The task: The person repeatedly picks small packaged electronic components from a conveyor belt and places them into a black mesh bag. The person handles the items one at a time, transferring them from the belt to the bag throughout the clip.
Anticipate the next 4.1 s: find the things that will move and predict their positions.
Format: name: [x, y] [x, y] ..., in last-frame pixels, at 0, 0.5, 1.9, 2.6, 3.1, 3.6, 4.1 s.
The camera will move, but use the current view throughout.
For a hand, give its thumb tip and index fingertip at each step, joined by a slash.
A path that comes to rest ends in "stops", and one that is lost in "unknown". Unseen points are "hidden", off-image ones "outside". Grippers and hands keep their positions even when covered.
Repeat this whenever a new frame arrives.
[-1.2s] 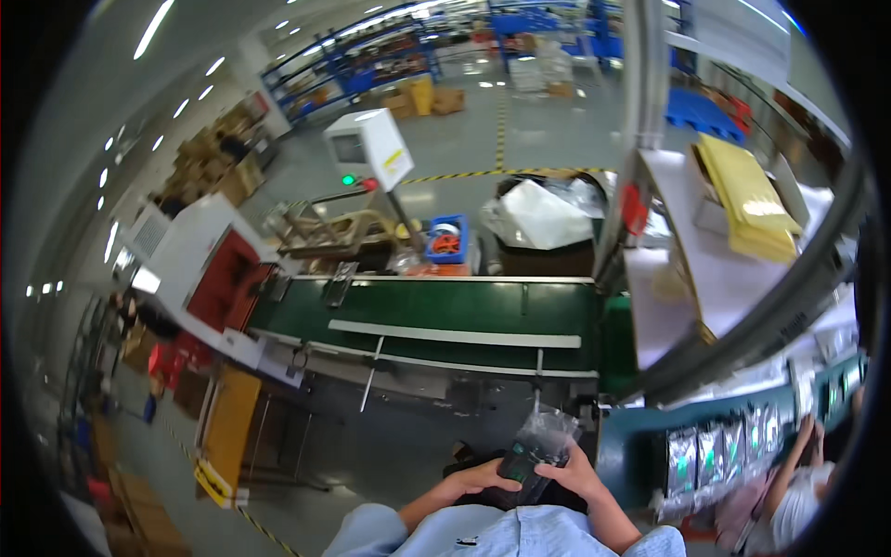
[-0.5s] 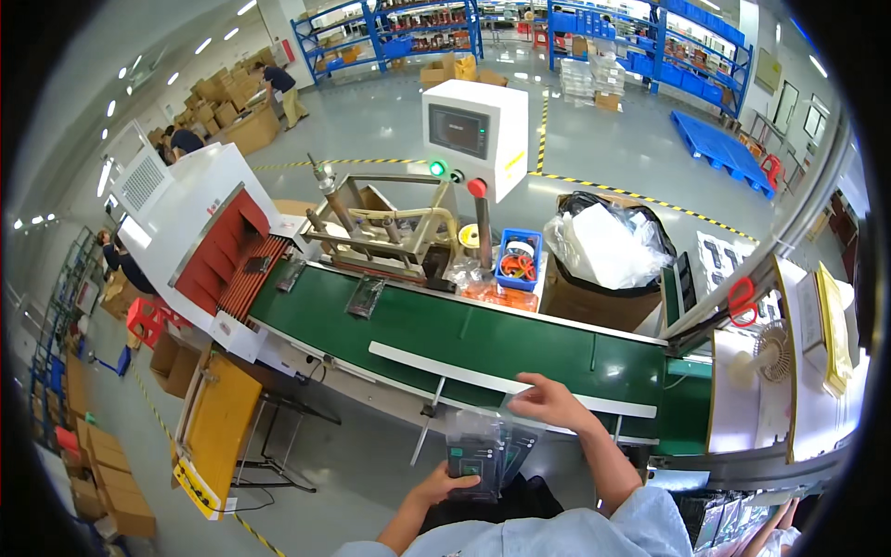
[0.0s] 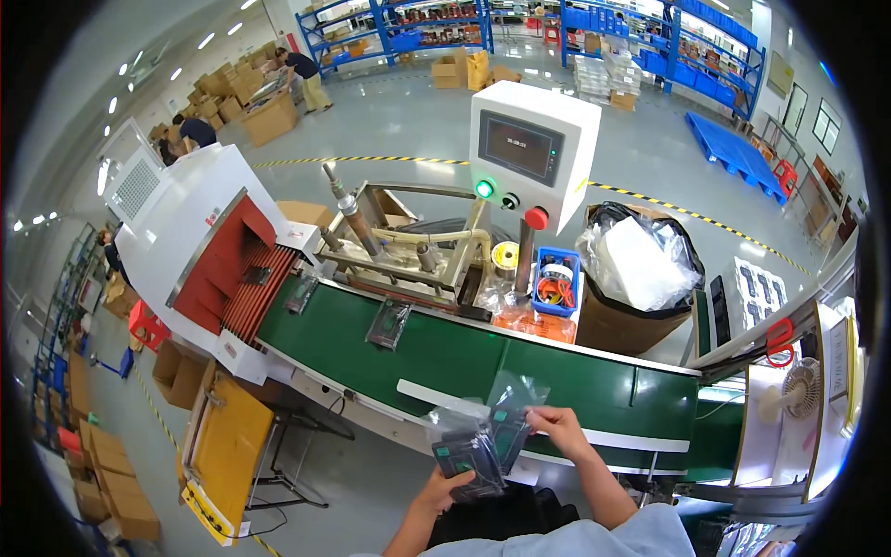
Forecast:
black component in clear bag: [510, 425] [517, 360] [397, 322] stops
black component in clear bag: hidden hidden [496, 463] [518, 421] [542, 371] [522, 365] [394, 322]
black component in clear bag: [466, 457] [448, 449] [447, 420] [421, 408] [419, 393] [461, 443] [498, 446]
left hand: [471, 475]/[473, 457] [451, 466]/[453, 449] [454, 431]/[471, 417] [429, 419]/[443, 398] [429, 406]/[436, 388] [458, 448]/[471, 442] [486, 464]/[489, 460]
right hand: [533, 415]/[527, 414] [542, 339]/[545, 345] [508, 440]/[504, 440] [537, 397]/[532, 397] [564, 346]/[560, 352] [541, 335]/[548, 342] [497, 426]/[491, 417]

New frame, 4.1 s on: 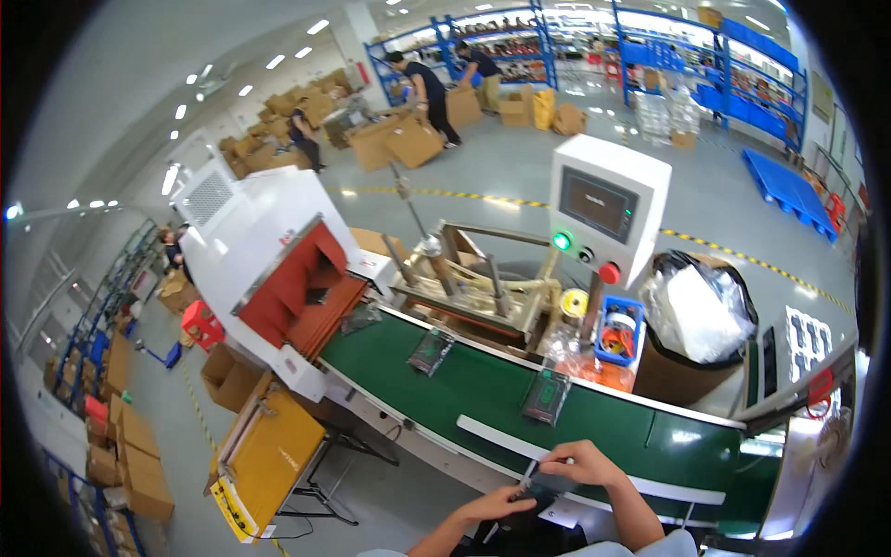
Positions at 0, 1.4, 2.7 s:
black component in clear bag: [546, 486] [551, 488] [577, 406]
left hand: [531, 502]/[533, 499] [543, 492]/[550, 492] [560, 507]/[567, 505]
right hand: [548, 467]/[545, 458] [579, 479]/[576, 474] [599, 432]/[600, 443]

